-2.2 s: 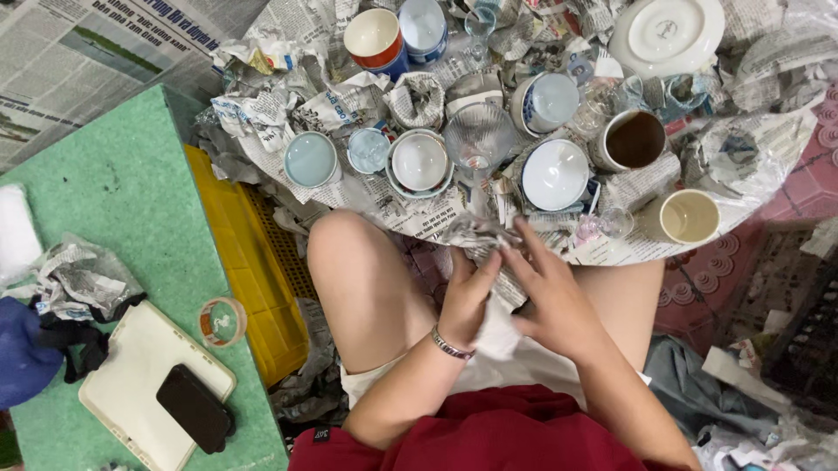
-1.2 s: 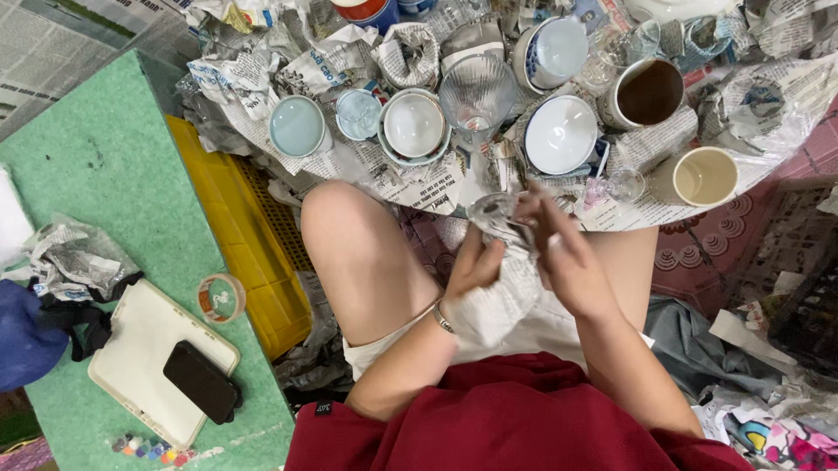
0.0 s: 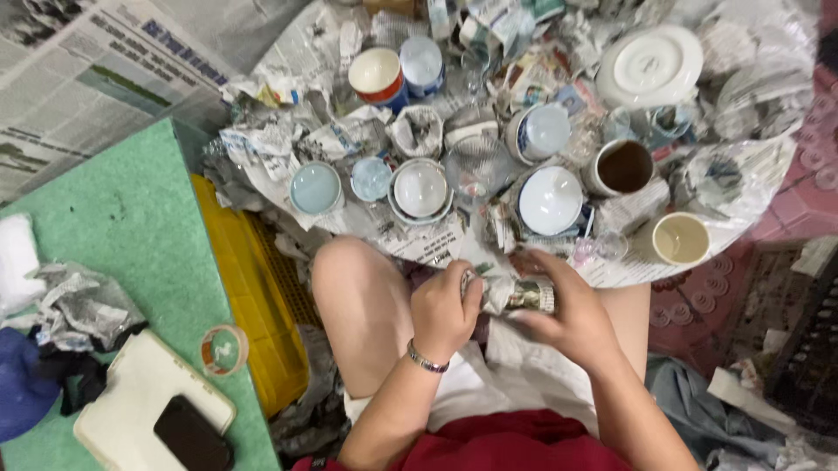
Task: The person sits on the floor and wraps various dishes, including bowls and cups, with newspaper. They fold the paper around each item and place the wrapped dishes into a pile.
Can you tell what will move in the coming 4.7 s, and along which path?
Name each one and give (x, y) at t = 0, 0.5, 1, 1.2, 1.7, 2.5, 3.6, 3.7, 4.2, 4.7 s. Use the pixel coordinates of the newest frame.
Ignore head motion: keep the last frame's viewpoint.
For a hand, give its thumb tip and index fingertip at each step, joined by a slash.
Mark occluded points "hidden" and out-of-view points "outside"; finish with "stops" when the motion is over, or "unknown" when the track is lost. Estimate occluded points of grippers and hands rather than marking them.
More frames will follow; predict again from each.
newspaper piece with red print: (508, 293) (508, 287) (517, 286) (515, 292) (524, 287) (507, 312) (411, 286) (401, 283) (387, 271) (415, 263)
small clear glass: hidden hidden hidden hidden hidden hidden (515, 282) (506, 275) (609, 39) (583, 77)
left hand: (481, 277)/(471, 267) (475, 265)/(473, 271) (499, 278)/(504, 265) (483, 266)/(497, 263) (524, 317)/(476, 244) (471, 273)/(491, 273) (403, 257)/(416, 244) (398, 253)/(407, 240) (393, 255)/(409, 239) (436, 245)/(449, 245)
right hand: (518, 317)/(529, 256) (522, 303)/(530, 261) (536, 287)/(542, 260) (528, 302)/(534, 265) (544, 289)/(564, 261) (538, 274)/(526, 262) (525, 284)/(518, 253) (511, 282)/(505, 249) (620, 29)/outside (586, 79)/(595, 47)

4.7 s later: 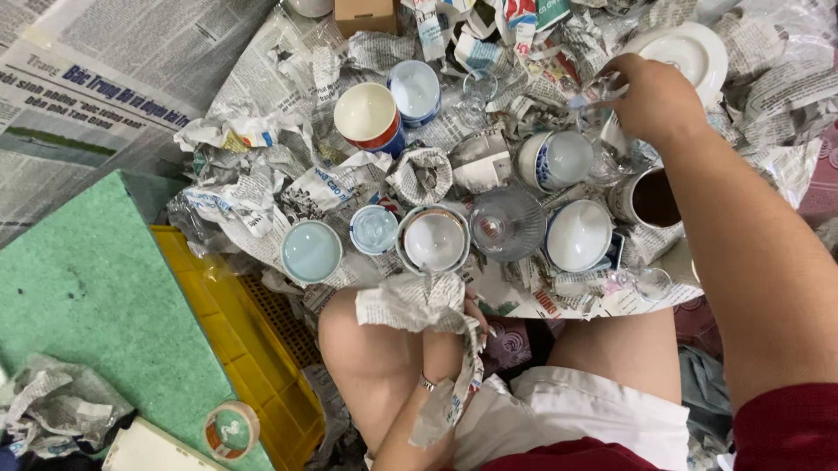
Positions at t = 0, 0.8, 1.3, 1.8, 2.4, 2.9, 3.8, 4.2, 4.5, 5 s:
newspaper piece with red print: (439, 321) (515, 414) (570, 336) (561, 342) (575, 314) (562, 337) (558, 318) (560, 319) (560, 319) (574, 396)
small clear glass: (596, 102) (606, 174) stops
left hand: (459, 299)/(473, 296) (559, 374)/(564, 349) (515, 340)/(513, 319) (547, 359)/(535, 320) (549, 365)/(536, 340) (559, 388)/(554, 358) (530, 375)/(527, 344) (525, 358)/(521, 353) (515, 357)/(506, 338) (558, 399)/(551, 371)
right hand: (603, 108)/(609, 72) (536, 413)/(538, 350) (620, 331)/(602, 316) (595, 333)/(600, 324) (602, 326)/(598, 312) (593, 344)/(589, 327) (611, 329)/(594, 335) (612, 327)/(596, 331) (615, 330)/(601, 323) (596, 374)/(592, 343)

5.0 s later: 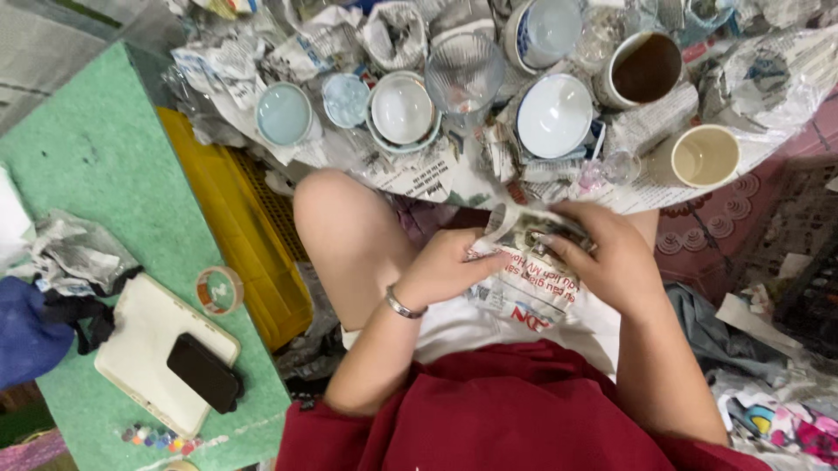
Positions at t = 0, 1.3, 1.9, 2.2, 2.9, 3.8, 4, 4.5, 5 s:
newspaper piece with red print: (528, 262) (520, 252) (520, 210) (536, 212) (532, 234) (525, 234) (525, 231) (512, 242) (484, 199)
shallow white bowl with blue rim: (554, 115) (554, 115) (554, 115) (554, 115) (554, 115) (554, 115) (554, 115) (554, 115) (568, 105)
left hand: (508, 260)/(511, 238) (465, 231)/(486, 212) (490, 214)/(489, 201) (508, 232)/(507, 214) (522, 255)/(505, 204) (517, 247)/(522, 250) (511, 235)/(510, 214) (505, 247)/(506, 223) (463, 194)/(474, 183)
right hand: (555, 243)/(557, 214) (585, 258)/(553, 248) (526, 290)/(543, 207) (543, 229)/(539, 204) (533, 252)/(533, 240) (517, 255)/(524, 209) (523, 244)/(529, 211) (520, 232)/(527, 214) (527, 146)/(576, 90)

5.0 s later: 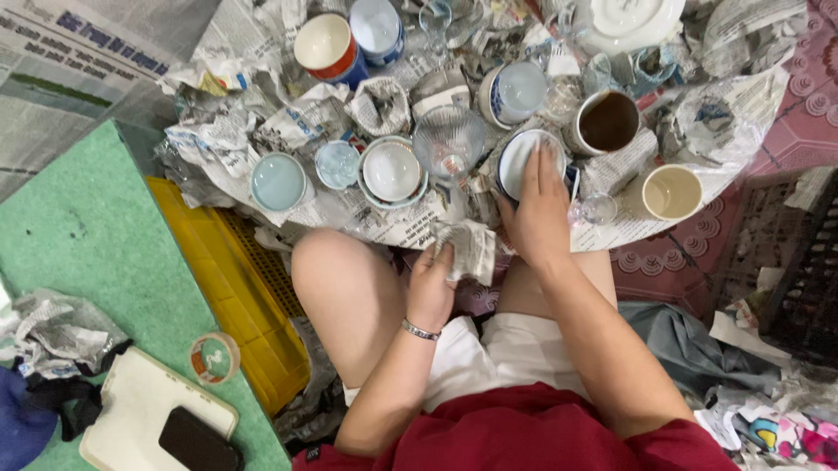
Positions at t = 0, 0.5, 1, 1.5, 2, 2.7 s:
newspaper piece with red print: (466, 250) (539, 183) (526, 180) (500, 162) hidden hidden
shallow white bowl with blue rim: (530, 164) (552, 173) (575, 182) (536, 163) (524, 167) (527, 150)
left hand: (446, 247)/(455, 235) (515, 187)/(521, 174) (509, 172)/(501, 166) (506, 203)/(502, 161) (479, 239)/(486, 228) (480, 255)/(492, 249)
right hand: (499, 199)/(536, 151) (516, 215)/(524, 197) (555, 215)/(555, 213) (512, 196)/(529, 162) (484, 203)/(515, 160) (456, 4)/outside

